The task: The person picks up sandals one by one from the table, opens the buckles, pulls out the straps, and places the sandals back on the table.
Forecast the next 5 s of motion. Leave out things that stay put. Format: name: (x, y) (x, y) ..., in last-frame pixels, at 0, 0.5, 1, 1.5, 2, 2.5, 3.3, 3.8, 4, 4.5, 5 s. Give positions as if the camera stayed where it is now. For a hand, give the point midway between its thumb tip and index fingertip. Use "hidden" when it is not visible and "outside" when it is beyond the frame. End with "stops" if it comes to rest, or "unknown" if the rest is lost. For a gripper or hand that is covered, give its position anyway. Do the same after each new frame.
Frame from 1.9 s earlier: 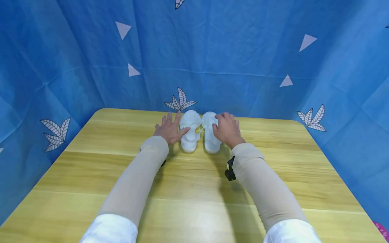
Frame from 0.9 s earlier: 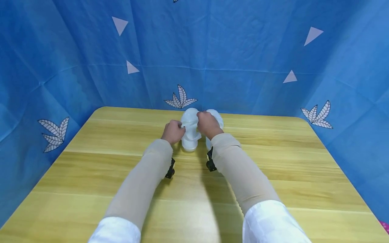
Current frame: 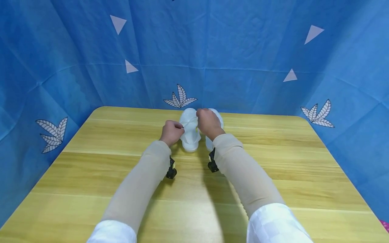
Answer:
white translucent sandal: (190, 130) (190, 134) (190, 143) (193, 153) (196, 167) (195, 179) stops
left hand: (185, 129) (185, 134) (185, 143) (188, 156) (192, 172) (190, 184) (188, 181) (184, 190) (184, 192) (184, 190) (185, 188)
right hand: (200, 118) (199, 122) (201, 131) (205, 143) (212, 157) (214, 174) (201, 171) (188, 180) (188, 184) (188, 186) (189, 187)

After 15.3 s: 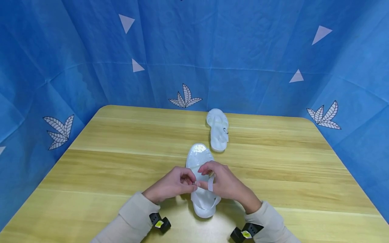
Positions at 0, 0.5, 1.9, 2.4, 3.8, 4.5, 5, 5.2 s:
white translucent sandal: (202, 180) (202, 181) (201, 180) (197, 170) (189, 140) (189, 131) (189, 128) (189, 127)
left hand: (198, 185) (196, 186) (194, 189) (190, 177) (185, 144) (184, 134) stops
right hand: (199, 178) (206, 171) (207, 187) (202, 176) (193, 142) (192, 132) stops

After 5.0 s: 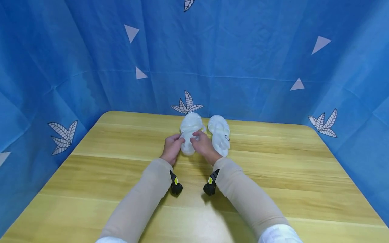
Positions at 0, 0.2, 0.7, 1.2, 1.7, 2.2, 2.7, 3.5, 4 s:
white translucent sandal: (219, 136) (219, 136) (219, 136) (219, 136) (220, 137) (220, 138) (219, 142) (220, 154) (219, 163)
left hand: (186, 137) (187, 138) (188, 124) (211, 121) (218, 132) (218, 135) (218, 138) (216, 151) (214, 163)
right hand: (193, 136) (192, 136) (198, 129) (218, 121) (228, 131) (226, 136) (225, 140) (226, 153) (227, 164)

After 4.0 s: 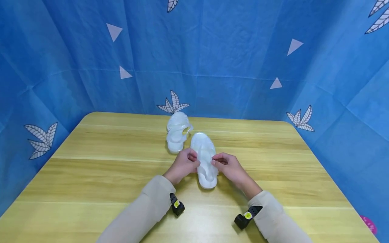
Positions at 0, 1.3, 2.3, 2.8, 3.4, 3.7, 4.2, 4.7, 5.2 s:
white translucent sandal: (205, 160) (205, 170) stops
left hand: (200, 160) (203, 162) (213, 175) (215, 177) (215, 176) (215, 177) stops
right hand: (213, 160) (217, 172) (219, 181) (218, 180) (216, 178) (214, 178) (218, 184) (218, 182) (217, 179)

